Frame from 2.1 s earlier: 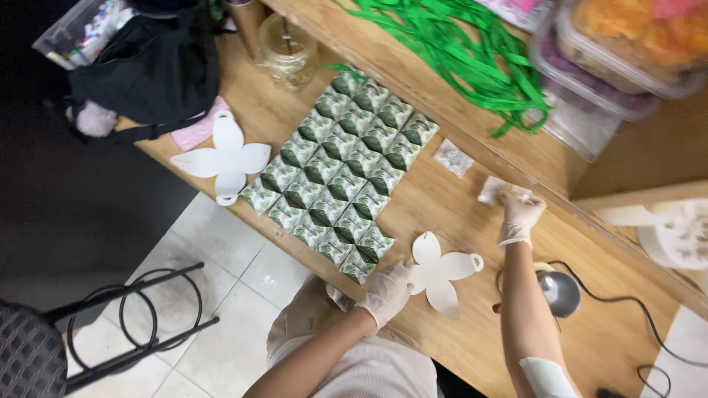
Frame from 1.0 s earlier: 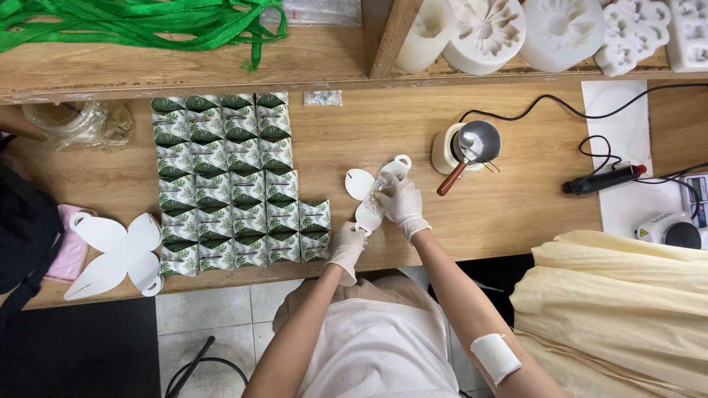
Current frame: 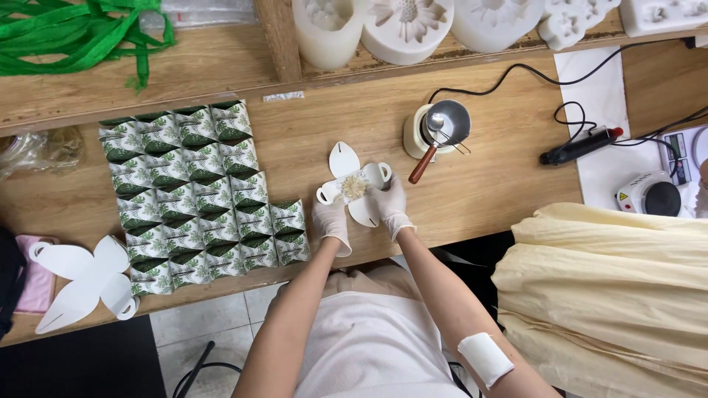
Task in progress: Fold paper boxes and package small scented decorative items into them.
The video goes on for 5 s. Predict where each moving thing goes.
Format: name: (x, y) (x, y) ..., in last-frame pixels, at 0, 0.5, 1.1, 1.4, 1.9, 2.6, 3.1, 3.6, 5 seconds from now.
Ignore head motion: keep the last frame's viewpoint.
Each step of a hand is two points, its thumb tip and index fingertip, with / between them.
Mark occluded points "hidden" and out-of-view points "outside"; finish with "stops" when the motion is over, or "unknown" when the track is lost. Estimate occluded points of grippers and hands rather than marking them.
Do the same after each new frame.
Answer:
left hand: (341, 195)/(329, 189) (361, 200)/(350, 162) (369, 200)/(361, 167) (367, 198)/(359, 167) (363, 198)/(357, 166) (354, 194)/(354, 192) (356, 193)/(354, 187) (333, 199)/(323, 173) (350, 201)/(356, 178)
right hand: (368, 186)/(381, 176) (367, 195)/(371, 167) (375, 194)/(368, 172) (369, 201)/(367, 173) (361, 193)/(363, 182) (376, 203)/(379, 189) (367, 197)/(371, 191) stops

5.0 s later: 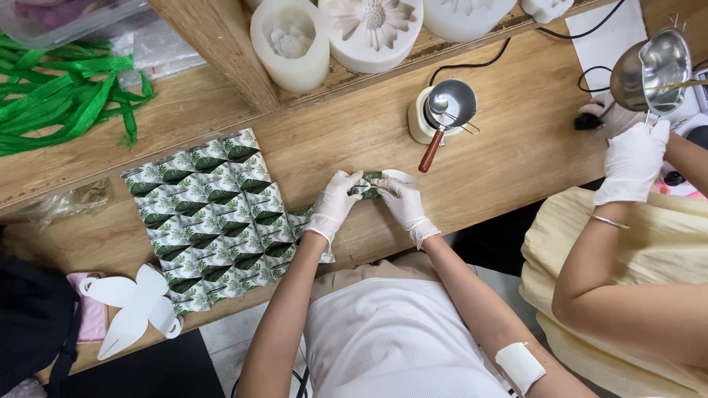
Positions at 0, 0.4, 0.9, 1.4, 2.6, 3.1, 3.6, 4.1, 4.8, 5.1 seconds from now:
left hand: (360, 196)/(362, 172) (358, 197)/(361, 175) (364, 197)/(369, 174) (363, 195)/(367, 174) (358, 177)/(365, 168) (342, 206)/(344, 210) (361, 188)/(360, 169) (364, 188)/(363, 168) (368, 187)/(371, 183) (362, 189)/(362, 186)

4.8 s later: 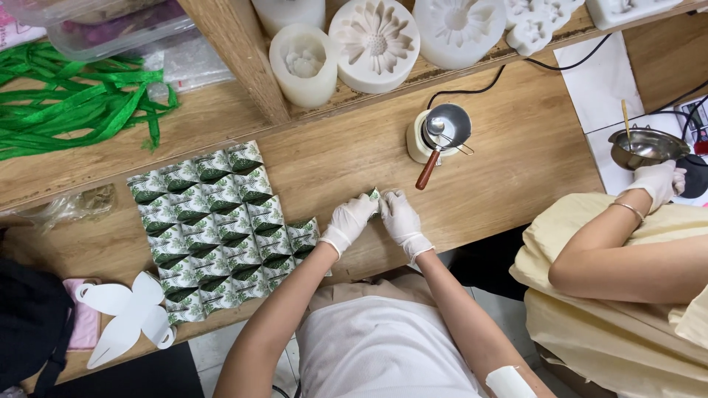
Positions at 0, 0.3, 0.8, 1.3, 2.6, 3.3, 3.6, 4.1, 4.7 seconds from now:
leaf-print petal paper box: (374, 201) (368, 205) (340, 207) (290, 210) (292, 202) stops
leaf-print petal paper box: (134, 310) (134, 310) (134, 310) (134, 310) (108, 332) (129, 382) (324, 237) (355, 188) (358, 188)
left hand: (367, 207)/(370, 204) (361, 209)/(361, 207) (288, 272)/(282, 279) (217, 341)/(215, 348) (131, 338)/(144, 335) (171, 350)/(192, 342) (314, 271)/(323, 282) (342, 204)/(336, 212) (360, 219)/(354, 224)
right hand: (379, 201)/(381, 197) (378, 205)/(384, 201) (339, 212)/(337, 202) (286, 214)/(281, 207) (326, 217)/(322, 208) (340, 223)/(335, 211) (371, 197)/(366, 185) (324, 81)/(328, 74) (269, 55)/(255, 57)

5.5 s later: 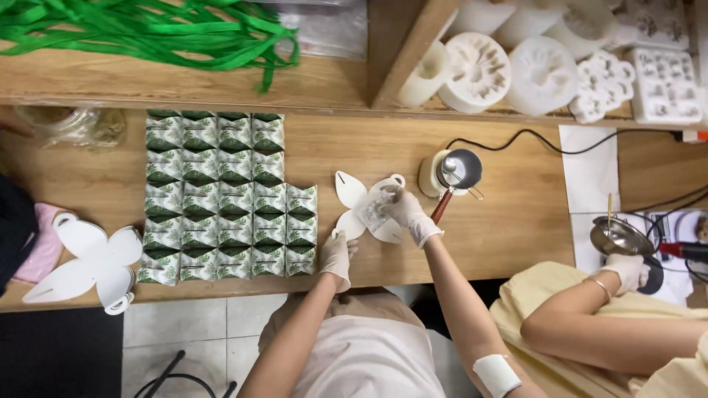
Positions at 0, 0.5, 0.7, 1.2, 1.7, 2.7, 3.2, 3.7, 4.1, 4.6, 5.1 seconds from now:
small melting pot with wooden handle: (459, 169) (471, 151) stops
left hand: (343, 231)/(347, 234) (348, 225)/(350, 228) (346, 223)/(347, 228) (356, 221)/(347, 220) (358, 211)/(345, 186) (370, 217)/(359, 185) (373, 212)/(374, 201) (368, 211)/(368, 206) (369, 209)/(367, 206) (368, 209)/(368, 208) (351, 190)/(347, 174)
right hand: (382, 211)/(387, 193) (376, 210)/(390, 188) (376, 211)/(391, 191) (395, 203)/(411, 195) (382, 203)/(396, 192) (365, 214)/(374, 188) (375, 216)/(370, 202) (378, 214)/(380, 201) (378, 215)/(380, 198) (380, 213)/(382, 203) (380, 213)/(379, 206)

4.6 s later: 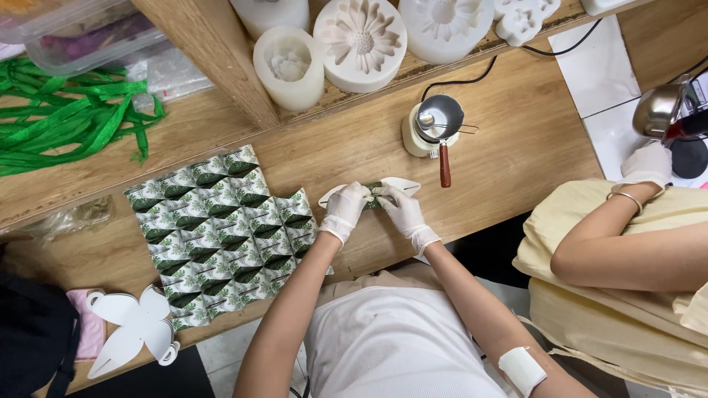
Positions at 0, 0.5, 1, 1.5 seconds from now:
left hand: (369, 198)/(368, 197) (343, 185)/(334, 170) (346, 176)/(329, 187) (363, 208)/(364, 184)

